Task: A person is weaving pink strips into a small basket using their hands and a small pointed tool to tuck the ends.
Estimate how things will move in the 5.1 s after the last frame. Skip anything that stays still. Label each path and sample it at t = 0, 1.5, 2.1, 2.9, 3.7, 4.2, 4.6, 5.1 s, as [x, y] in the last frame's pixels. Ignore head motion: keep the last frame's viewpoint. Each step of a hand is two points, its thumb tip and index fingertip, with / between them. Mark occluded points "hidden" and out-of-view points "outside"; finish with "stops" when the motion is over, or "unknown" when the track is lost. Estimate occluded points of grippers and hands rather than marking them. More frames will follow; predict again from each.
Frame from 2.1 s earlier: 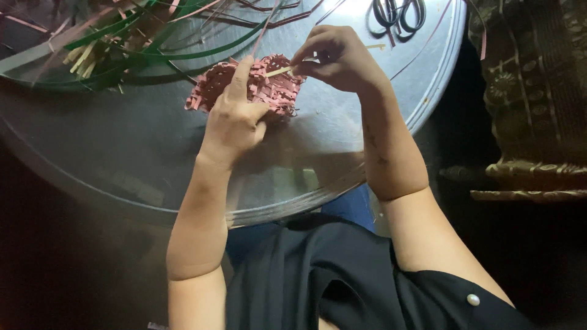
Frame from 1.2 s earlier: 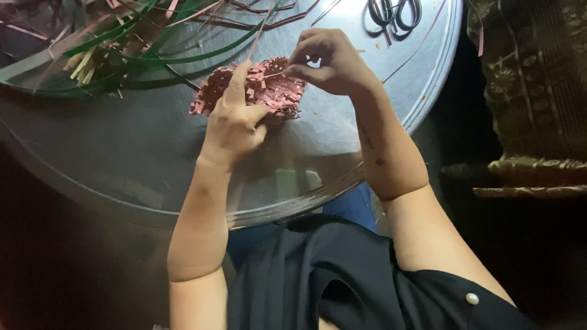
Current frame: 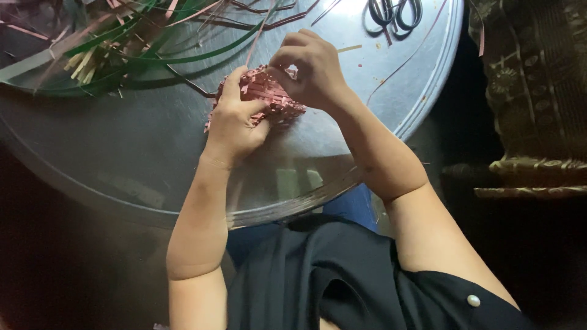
pink woven basket: [259, 97] [274, 101] [275, 118] [277, 126] [265, 49] [243, 52] [246, 81] [251, 100]
thin yellow weaving strip: [347, 50] [344, 64] [343, 66] [296, 61] [313, 8] [300, 89] [303, 121] [306, 133]
left hand: [265, 118]/[266, 111] [267, 124]/[272, 117] [252, 92]/[234, 61] [231, 88]/[229, 95] [266, 98]/[227, 58] [204, 79]/[198, 58] [225, 74]/[206, 54] [224, 81]/[221, 61]
right hand: [265, 69]/[273, 72] [267, 78]/[266, 77] [270, 69]/[270, 70] [269, 80]/[264, 82] [308, 13]/outside [283, 40]/[280, 35] [262, 65]/[257, 51] [273, 74]/[265, 70]

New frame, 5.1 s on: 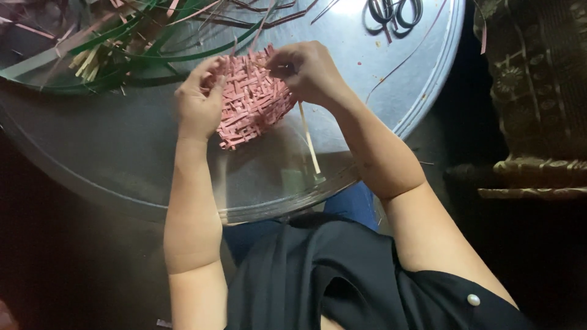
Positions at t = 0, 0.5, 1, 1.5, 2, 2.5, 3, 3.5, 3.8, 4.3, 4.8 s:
pink woven basket: [251, 97] [268, 95] [264, 115] [266, 120] [271, 124] [272, 122] [271, 118] [276, 110] [276, 113] [277, 107] [276, 88]
thin yellow weaving strip: [306, 130] [314, 133] [312, 145] [315, 149] [317, 150] [315, 152] [316, 154] [326, 143] [329, 141] [332, 115] [336, 85]
left hand: [224, 78]/[222, 58] [238, 84]/[243, 66] [244, 91]/[244, 76] [249, 95]/[251, 80] [257, 97]/[259, 81] [254, 97]/[257, 78] [254, 91]/[246, 77] [252, 89]/[242, 61] [256, 93]/[252, 73] [256, 93]/[249, 90] [255, 92]/[253, 82]
right hand: [273, 71]/[266, 67] [269, 66]/[263, 68] [278, 71]/[264, 76] [282, 80]/[262, 82] [280, 81]/[267, 85] [255, 82]/[267, 75] [266, 85]/[262, 84] [278, 67]/[272, 77] [270, 63]/[271, 75] [271, 66]/[258, 74] [261, 66]/[258, 72]

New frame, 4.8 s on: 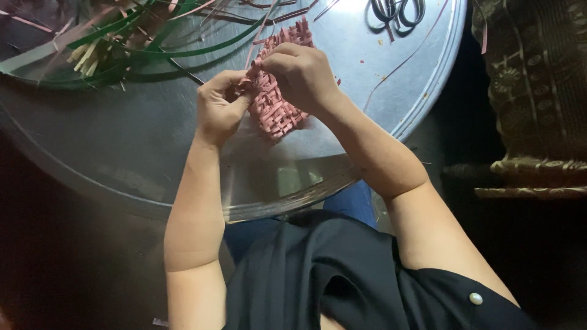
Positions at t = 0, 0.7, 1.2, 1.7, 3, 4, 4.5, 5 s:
pink woven basket: [277, 84] [233, 67] [235, 57] [243, 50] [270, 95] [261, 86] [232, 83] [218, 81]
thin yellow weaving strip: [338, 82] [251, 37] [258, 18] [262, 50] [318, 113] [297, 117] [235, 50] [222, 49]
left hand: [256, 89]/[254, 79] [197, 58]/[190, 57] [208, 63]/[199, 59] [231, 69]/[227, 63] [253, 86]/[243, 83] [235, 68]/[231, 65] [190, 56]/[190, 58] [178, 58]/[183, 71]
right hand: [262, 62]/[260, 68] [281, 42]/[292, 51] [274, 42]/[283, 38] [245, 77]/[242, 72] [263, 62]/[259, 64] [254, 65]/[258, 65] [256, 56]/[278, 76] [259, 64]/[250, 59]

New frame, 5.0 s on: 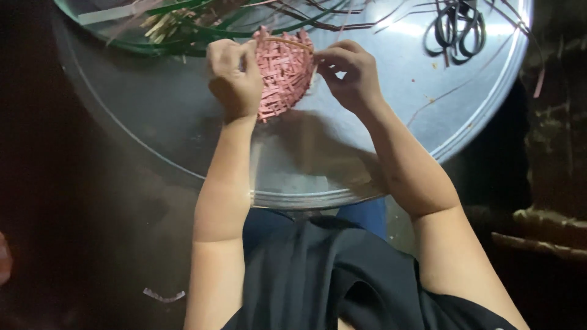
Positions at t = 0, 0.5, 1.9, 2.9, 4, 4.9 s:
pink woven basket: [281, 72] [312, 72] [319, 100] [319, 90] [315, 89] [314, 95]
thin yellow weaving strip: [292, 43] [321, 71] [321, 65] [333, 57] [339, 46] [332, 60]
left hand: [251, 43]/[252, 56] [295, 63]/[294, 61] [314, 102]/[319, 57] [309, 103]/[313, 68] [321, 92]/[328, 72] [324, 91]/[325, 95]
right hand: [320, 64]/[314, 57] [328, 61]/[322, 60] [316, 71]/[313, 73] [328, 71]/[324, 71] [333, 51]/[333, 59] [331, 59]/[351, 43]

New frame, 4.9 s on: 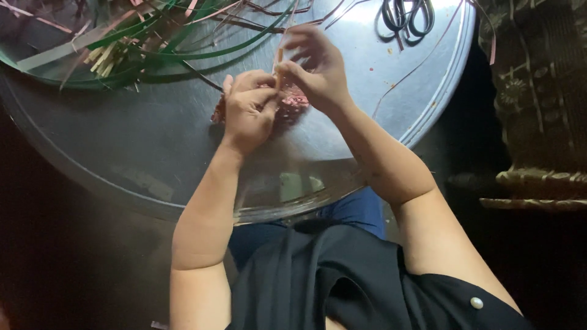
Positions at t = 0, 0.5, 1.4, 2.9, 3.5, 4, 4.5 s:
pink woven basket: [271, 103] [246, 99] [260, 120] [249, 103] [229, 101] [262, 97] [263, 100]
thin yellow weaving strip: [279, 66] [258, 62] [256, 97] hidden [269, 97] [282, 90] [276, 97]
left hand: [279, 97]/[281, 101] [251, 97]/[255, 105] [251, 128]/[261, 94] [255, 100]/[263, 94] [245, 101]/[251, 103] [254, 91]/[269, 85] [265, 94]/[271, 91]
right hand: [275, 66]/[291, 46] [266, 103]/[244, 97] [261, 98]/[259, 94] [272, 93]/[285, 104] [270, 96]/[278, 105] [301, 101]/[299, 86] [289, 96]/[284, 90]

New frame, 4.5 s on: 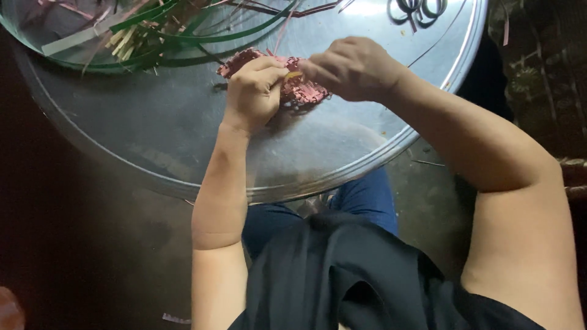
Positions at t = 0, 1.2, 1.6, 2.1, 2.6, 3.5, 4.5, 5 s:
thin yellow weaving strip: [293, 74] [290, 83] [295, 60] [295, 81] [294, 79] [285, 64] [295, 65] [299, 73]
left hand: [282, 73]/[288, 71] [280, 69]/[288, 72] [287, 70]/[293, 66] [283, 70]/[291, 69] [282, 70]/[289, 68] [287, 67]/[284, 77] [291, 65]/[293, 58] [284, 73]/[297, 51]
right hand: [307, 72]/[302, 65] [310, 93]/[314, 97] [305, 47]/[316, 59] [327, 89]/[331, 92] [309, 88]/[309, 96] [286, 52]/[300, 56] [324, 72]/[324, 85] [309, 72]/[324, 78]

